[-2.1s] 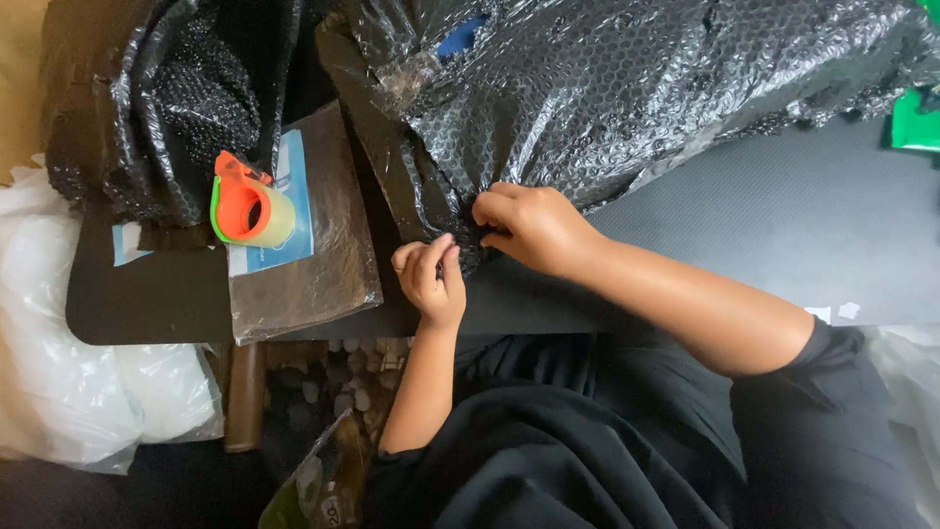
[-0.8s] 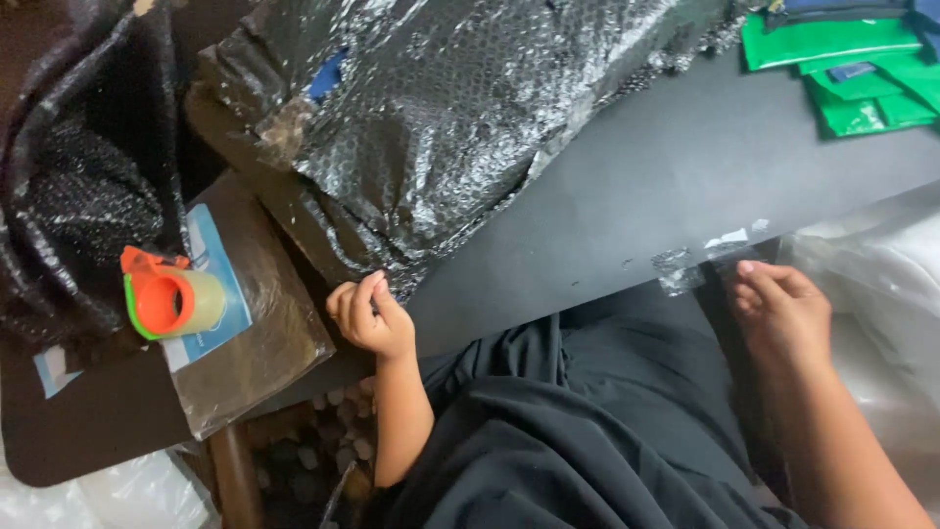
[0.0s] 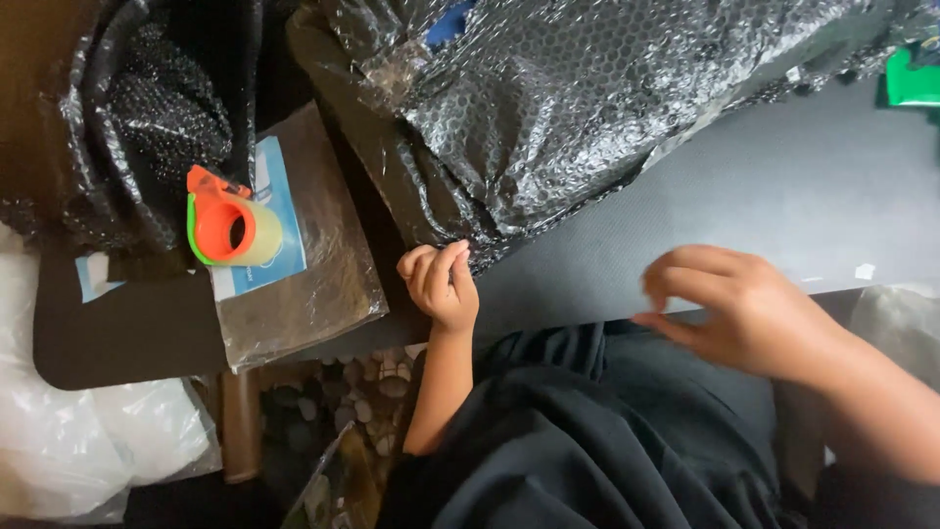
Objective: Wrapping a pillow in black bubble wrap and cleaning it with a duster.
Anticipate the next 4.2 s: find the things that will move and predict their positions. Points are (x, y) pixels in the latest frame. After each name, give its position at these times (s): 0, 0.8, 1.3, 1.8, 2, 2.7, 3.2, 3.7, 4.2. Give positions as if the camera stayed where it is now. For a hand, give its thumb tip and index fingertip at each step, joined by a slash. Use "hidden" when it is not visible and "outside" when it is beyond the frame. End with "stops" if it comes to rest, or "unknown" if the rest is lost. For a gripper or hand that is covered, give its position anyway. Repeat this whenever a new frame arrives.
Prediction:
pillow wrapped in black bubble wrap: (580, 73) (566, 64) (566, 65) (572, 66) (579, 58) (634, 41) (585, 53) (571, 40) (595, 30)
strip of clear tape: (646, 298) (467, 251) (476, 243) (476, 237) hidden hidden hidden hidden hidden
left hand: (459, 252)/(464, 245) (456, 245)/(462, 244) (459, 249)/(461, 241) (467, 252)/(465, 241) (491, 291)/(466, 243) (508, 238)/(485, 216) (463, 230)/(410, 173) (712, 256)/(750, 226) (722, 231)/(720, 231)
right hand: (640, 315)/(657, 305) (482, 242)/(496, 252) (505, 237)/(498, 241) (493, 233)/(478, 222) (482, 253)/(482, 220) (818, 126)/(823, 132) (821, 214)/(837, 193) (824, 232)/(827, 232) (811, 243)/(777, 218)

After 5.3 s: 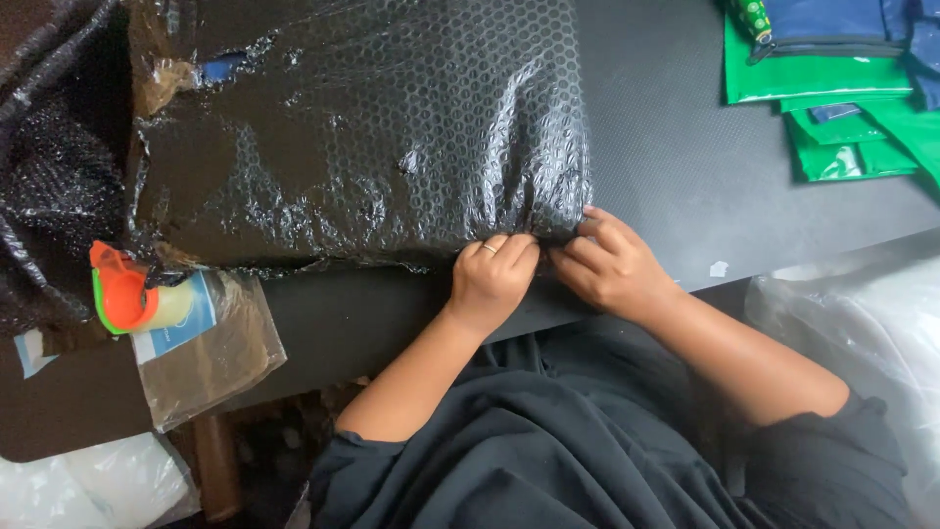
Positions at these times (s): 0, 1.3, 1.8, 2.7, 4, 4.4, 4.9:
pillow wrapped in black bubble wrap: (364, 103) (361, 116) (357, 123) (348, 123) (357, 128) (357, 122) (358, 111)
strip of clear tape: (619, 325) (619, 325) (614, 302) (656, 280) hidden hidden hidden
left hand: (529, 244)/(533, 255) (605, 289)/(571, 236) (607, 292)/(574, 235) (640, 316)/(573, 230) (693, 311)/(627, 255) (690, 326)/(629, 259) (645, 333)/(615, 259)
right hand: (550, 257)/(564, 261) (573, 232)/(573, 210) (635, 320)/(633, 312) (675, 247)/(672, 244) (530, 253)/(531, 269) (533, 233)/(535, 235) (531, 249)/(529, 202)

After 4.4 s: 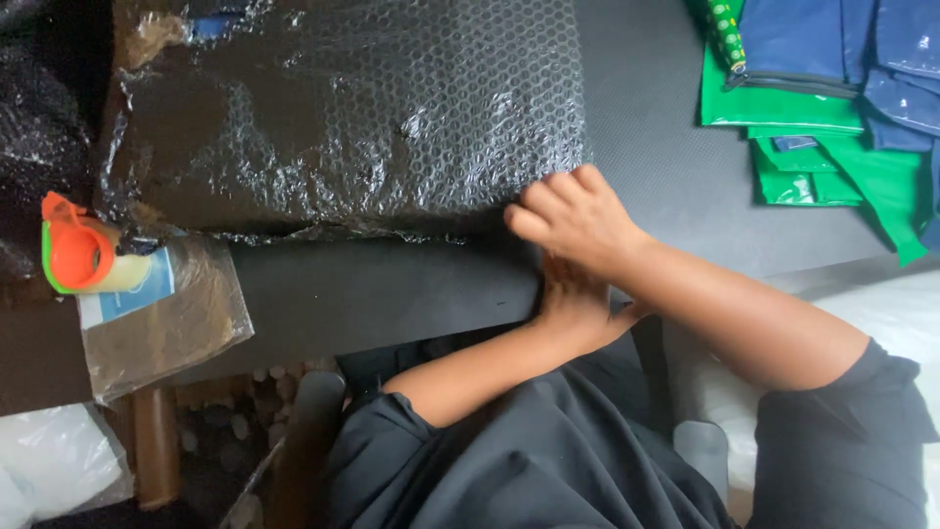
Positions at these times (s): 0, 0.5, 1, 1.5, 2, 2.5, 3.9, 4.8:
pillow wrapped in black bubble wrap: (350, 85) (350, 77) (351, 76) (356, 75) (354, 79) (362, 81) (409, 98) (405, 104)
feather duster with green handle: (723, 29) (723, 29) (723, 29) (723, 29) (723, 29) (723, 29) (723, 29) outside
left hand: (665, 304)/(610, 241) (621, 316)/(595, 244) (614, 311)/(591, 243) (605, 316)/(593, 255) (542, 304)/(551, 281) (521, 278)/(534, 255) (150, 247)/(148, 235) (304, 80)/(239, 18)
right hand: (520, 211)/(522, 213) (517, 228)/(518, 180) (516, 224)/(524, 173) (549, 222)/(571, 177) (538, 258)/(577, 248) (545, 226)/(594, 212) (653, 201)/(660, 143) (664, 50)/(692, 43)

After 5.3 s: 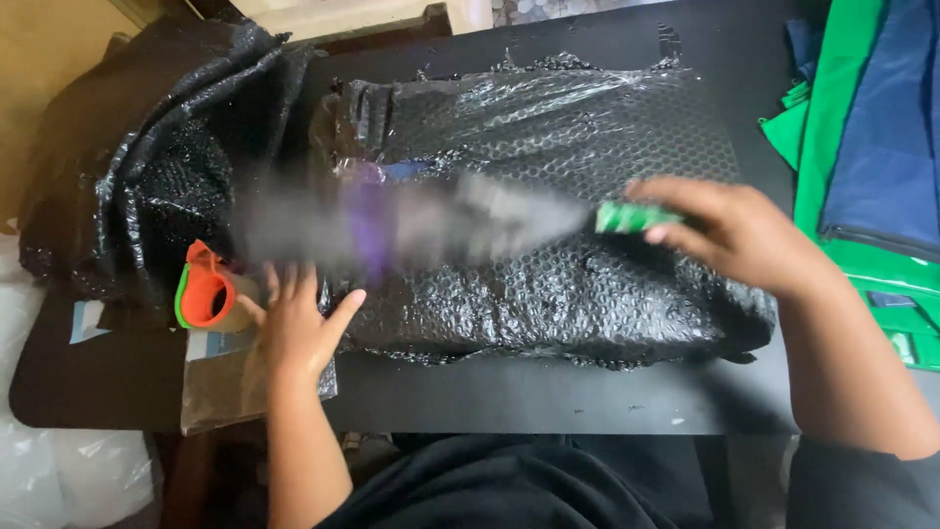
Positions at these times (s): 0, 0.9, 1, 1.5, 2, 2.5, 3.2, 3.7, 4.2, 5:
feather duster with green handle: (470, 220) (500, 126) (500, 131) (564, 122) (645, 124) (635, 125) (649, 125) (729, 133) (697, 176) (777, 134)
left hand: (359, 292)/(308, 262) (358, 288)/(311, 248) (357, 287)/(312, 248) (352, 279)/(296, 235) (379, 207)/(369, 184) (373, 210)/(365, 184) (373, 213)/(364, 182) (320, 203)/(320, 244) (327, 215)/(326, 223) (275, 238)/(284, 237)
right hand: (652, 243)/(637, 195) (631, 192)/(621, 159) (631, 204)/(618, 168) (682, 198)/(671, 166) (751, 190)/(789, 183) (743, 190)/(780, 184) (761, 190)/(789, 183) (892, 181)/(899, 212) (873, 188)/(883, 219) (881, 189)/(889, 223)

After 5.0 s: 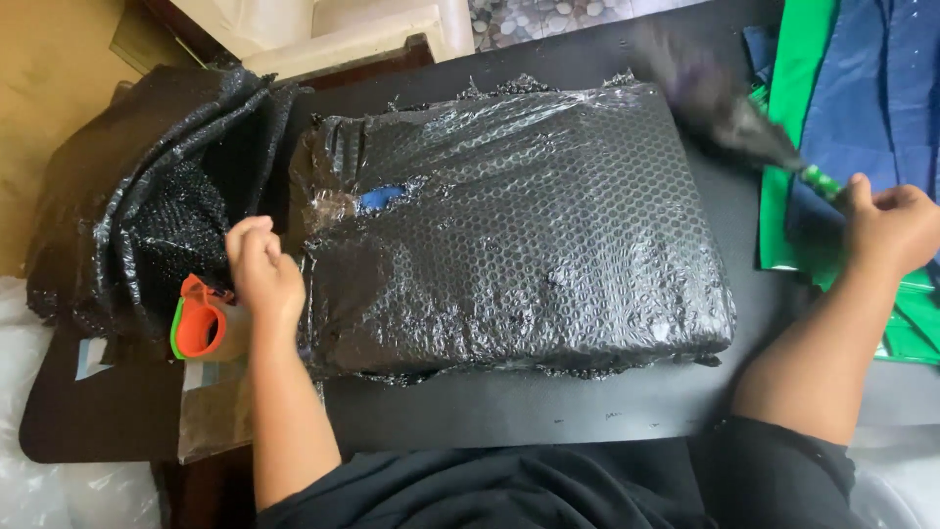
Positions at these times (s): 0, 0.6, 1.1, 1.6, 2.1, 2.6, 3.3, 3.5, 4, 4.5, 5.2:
pillow wrapped in black bubble wrap: (514, 232) (510, 234) (497, 200) (516, 172) (514, 182) stops
feather duster with green handle: (749, 129) (768, 154) (768, 154) (768, 154) (768, 154) (784, 155) (823, 138) (794, 85) (475, 154) (464, 194) (504, 115)
left hand: (269, 263)/(276, 261) (237, 325)/(264, 318) (214, 315)/(132, 274) (321, 263)/(303, 243) (377, 301)/(384, 318) (494, 316)/(512, 306) (453, 322)/(445, 298) (415, 302)/(401, 270) (527, 298)/(525, 257) stops
right hand: (858, 176)/(869, 208) (758, 268)/(702, 265) (843, 258)/(832, 209) (729, 190)/(699, 191) (772, 197)/(754, 198) (782, 217)/(822, 185) (838, 191)/(842, 199) (741, 190)/(783, 141) (594, 164)/(590, 146) (601, 172)/(594, 155) (610, 141)/(611, 127)

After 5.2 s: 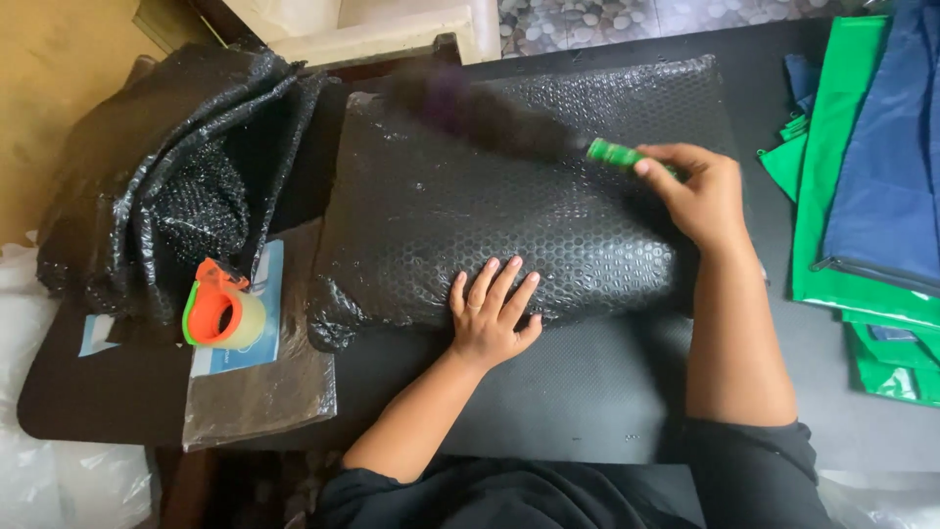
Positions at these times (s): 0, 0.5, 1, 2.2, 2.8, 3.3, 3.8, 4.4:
feather duster with green handle: (536, 132) (613, 213) (578, 248) (677, 228) (705, 217) (725, 177) (815, 110) (618, 74)
right hand: (637, 166)/(640, 151) (779, 228)/(782, 225) (747, 238)/(752, 226) (857, 205)/(872, 209) (890, 209)/(899, 229) (931, 215)/(918, 226) outside (659, 28)/(679, 46)

